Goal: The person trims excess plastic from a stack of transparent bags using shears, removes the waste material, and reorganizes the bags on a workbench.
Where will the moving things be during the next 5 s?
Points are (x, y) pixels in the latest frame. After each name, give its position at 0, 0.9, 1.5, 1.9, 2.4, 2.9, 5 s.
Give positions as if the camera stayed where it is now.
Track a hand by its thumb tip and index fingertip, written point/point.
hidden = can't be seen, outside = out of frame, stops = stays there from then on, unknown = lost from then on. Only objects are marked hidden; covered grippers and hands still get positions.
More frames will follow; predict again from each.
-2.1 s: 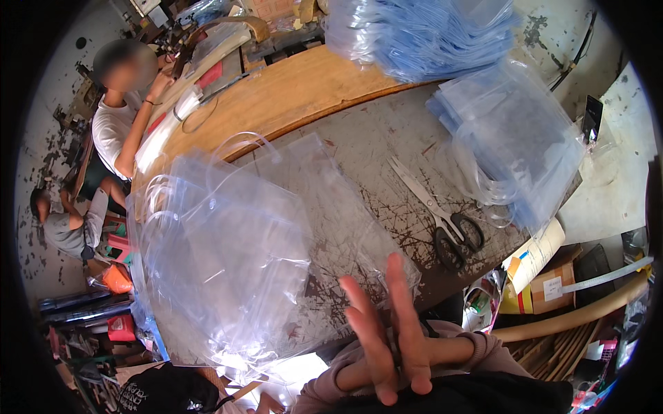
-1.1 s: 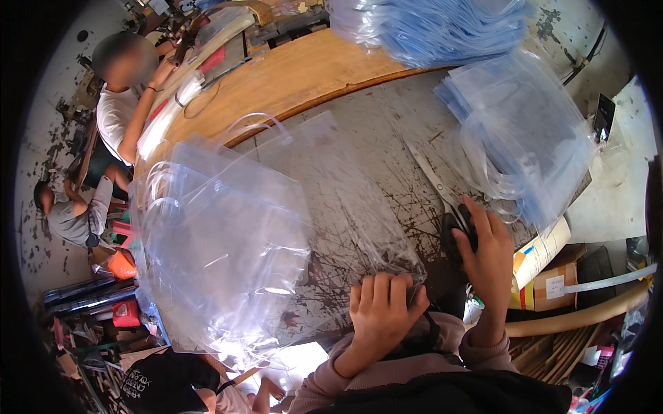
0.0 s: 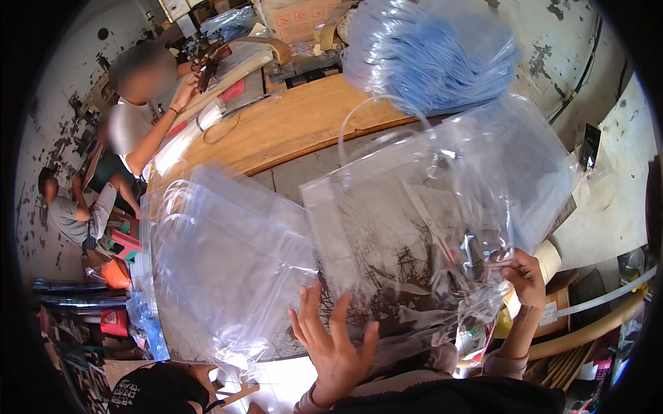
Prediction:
clear plastic bag with handles: (404, 238) (538, 161) (497, 169) hidden hidden hidden hidden
small stack of clear plastic bags: (513, 166) (513, 166) (513, 166) (507, 187) (526, 158) (501, 120) (522, 153)
left hand: (370, 320)/(341, 295) (481, 315)/(491, 291) (506, 216)/(487, 189) (481, 196)/(442, 184) (480, 167)/(451, 144) (450, 120)/(402, 92) outside
right hand: (499, 274)/(494, 260) (568, 82)/(560, 78) (538, 111)/(539, 120) (540, 143)/(537, 147) (584, 151)/(584, 137) (560, 179)/(556, 153) (443, 204)/(435, 168)

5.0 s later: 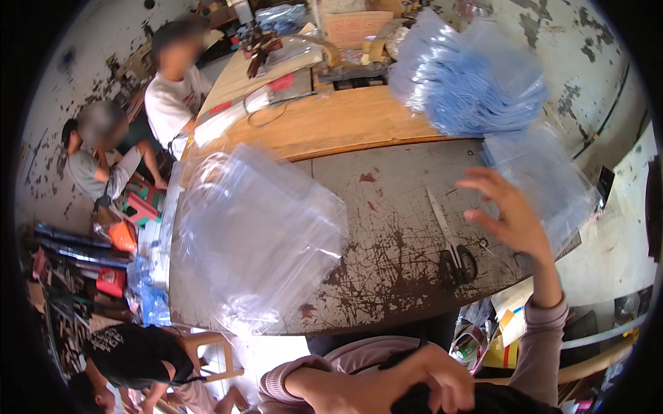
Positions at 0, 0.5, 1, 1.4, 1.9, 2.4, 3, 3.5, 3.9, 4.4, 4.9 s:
stack of clear bags with white handles: (261, 236) (257, 244) (242, 238) (258, 226) stops
left hand: outside (192, 304)/(181, 287) (180, 286)/(163, 260) (371, 299)/(378, 266) (388, 299)/(395, 275) (402, 279)/(411, 253) (444, 157)/(431, 144) (445, 144)/(439, 127) (446, 144)/(445, 132) (444, 145)/(442, 126) (445, 136)/(438, 127)
right hand: (466, 213)/(464, 182) (322, 233)/(324, 209) (367, 254)/(357, 230) (480, 80)/(502, 53) (472, 70)/(478, 57) (465, 89)/(494, 56) (466, 97)/(486, 69) (470, 102)/(490, 75) (471, 98)/(491, 74) (474, 91)/(492, 72) (474, 82)/(489, 68)

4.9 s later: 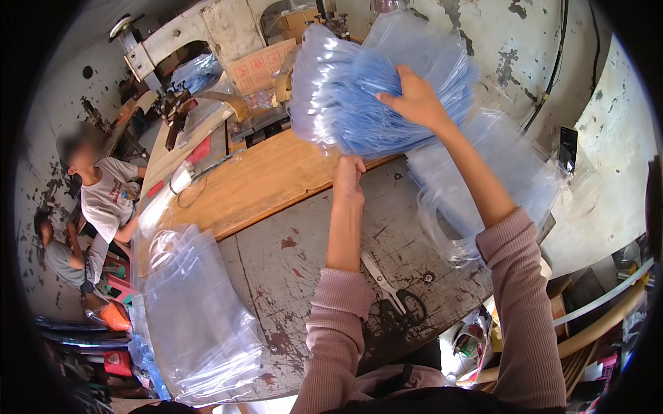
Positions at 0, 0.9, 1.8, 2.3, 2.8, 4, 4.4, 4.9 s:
small stack of clear plastic bags: (484, 179) (484, 179) (484, 179) (484, 179) (484, 179) (484, 179) (492, 196) (488, 201)
tall stack of bluish plastic bags: (381, 88) (374, 89) (353, 102) (281, 140) (279, 151) (279, 139) stops
left hand: (361, 167)/(351, 160) (346, 134)/(346, 140) (298, 147)/(309, 150) (204, 209)/(220, 199) (196, 218)/(211, 210) (135, 212)/(141, 204) (444, 166)/(418, 154) (428, 179)/(421, 180)
right hand: (377, 97)/(394, 72) (377, 108)/(393, 72) (340, 130)/(348, 104) (226, 204)/(226, 162) (336, 211)/(341, 212) (574, 239)/(569, 223) (538, 220)/(533, 219) (536, 221)/(525, 218)

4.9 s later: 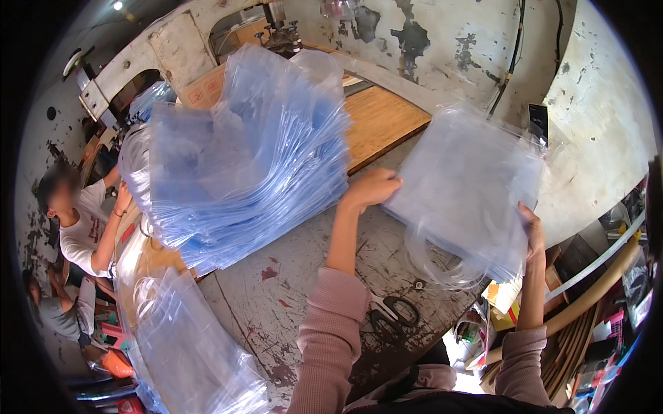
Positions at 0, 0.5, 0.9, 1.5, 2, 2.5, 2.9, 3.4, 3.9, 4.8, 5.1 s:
small stack of clear plastic bags: (466, 191) (501, 160) (460, 25) (399, 100) (400, 101) (392, 108) stops
bundle of clear plastic bags with handles: hidden hidden hidden hidden hidden hidden hidden (214, 137) (222, 96) (371, 307) (361, 333)
left hand: (401, 181)/(395, 182) (396, 172)/(400, 181) (401, 180)/(401, 177) (403, 182)/(402, 177) (510, 285)/(500, 273) unknown
right hand: (518, 204)/(507, 201) (560, 148)/(552, 142) (495, 29)/(496, 26) (418, 117)/(432, 109) (426, 105)/(433, 103) (426, 66)/(424, 49) (261, 189)/(255, 167) (181, 211)/(188, 160) (205, 86)/(234, 80) (532, 250)/(499, 228) (478, 304)/(467, 299)

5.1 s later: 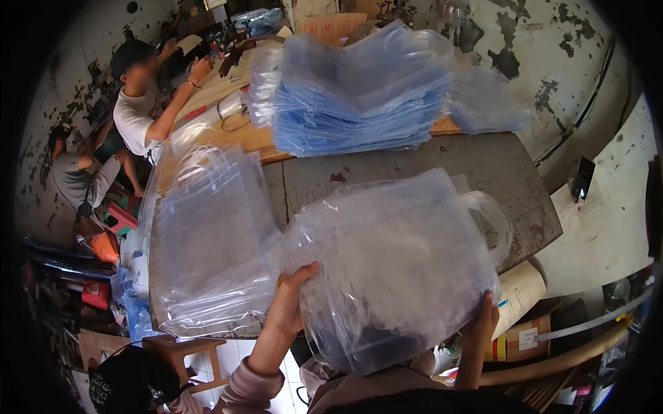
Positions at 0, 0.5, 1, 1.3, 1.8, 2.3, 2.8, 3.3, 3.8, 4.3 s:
bundle of clear plastic bags with handles: (392, 269) (384, 253) (384, 253) (380, 245) (384, 242) (381, 240) (380, 240) (383, 228) (388, 221) (382, 229)
left hand: (314, 260)/(320, 254) (315, 231)/(306, 182) (336, 230)/(321, 193) (324, 216)/(313, 197) (323, 220)/(319, 207) (327, 220)/(310, 193) (322, 218)/(325, 202) (307, 219)/(316, 207) (302, 219)/(308, 208) (315, 232)/(323, 221)
right hand: (495, 288)/(484, 286) (471, 357)/(464, 331) (365, 248)/(358, 200) (392, 205)/(390, 174) (401, 210)/(402, 199) (406, 203)/(401, 191) (407, 201)/(402, 189) (442, 188)/(434, 179) (451, 182)/(449, 165) (428, 225)/(421, 183)

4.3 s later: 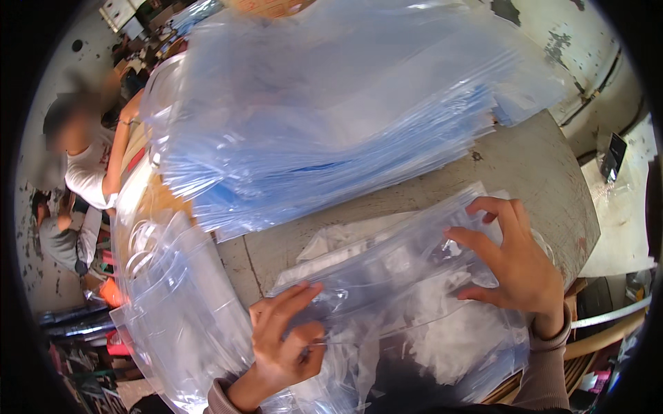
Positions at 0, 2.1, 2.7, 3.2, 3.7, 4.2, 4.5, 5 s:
bundle of clear plastic bags with handles: (399, 310) (415, 310) (274, 304) (219, 349) stops
black-handled shears: hidden hidden hidden (455, 290) (455, 290) (468, 332) (478, 349) (492, 335)
clear plastic bag with handles: hidden hidden hidden hidden (218, 359) (306, 352) (315, 341) (340, 326)
left hand: (308, 331)/(315, 328) (252, 363)/(279, 299) (105, 356)/(108, 322) (155, 373)/(123, 345) (323, 409)/(294, 386) outside outside/(414, 409) (439, 404)/(446, 395)
right hand: (464, 300)/(455, 245) (523, 230)/(481, 180) (427, 296)/(405, 177) (326, 367)/(322, 322) (462, 327)/(481, 299) (475, 364)/(483, 329) (460, 407)/(458, 352) (450, 372)/(471, 339)

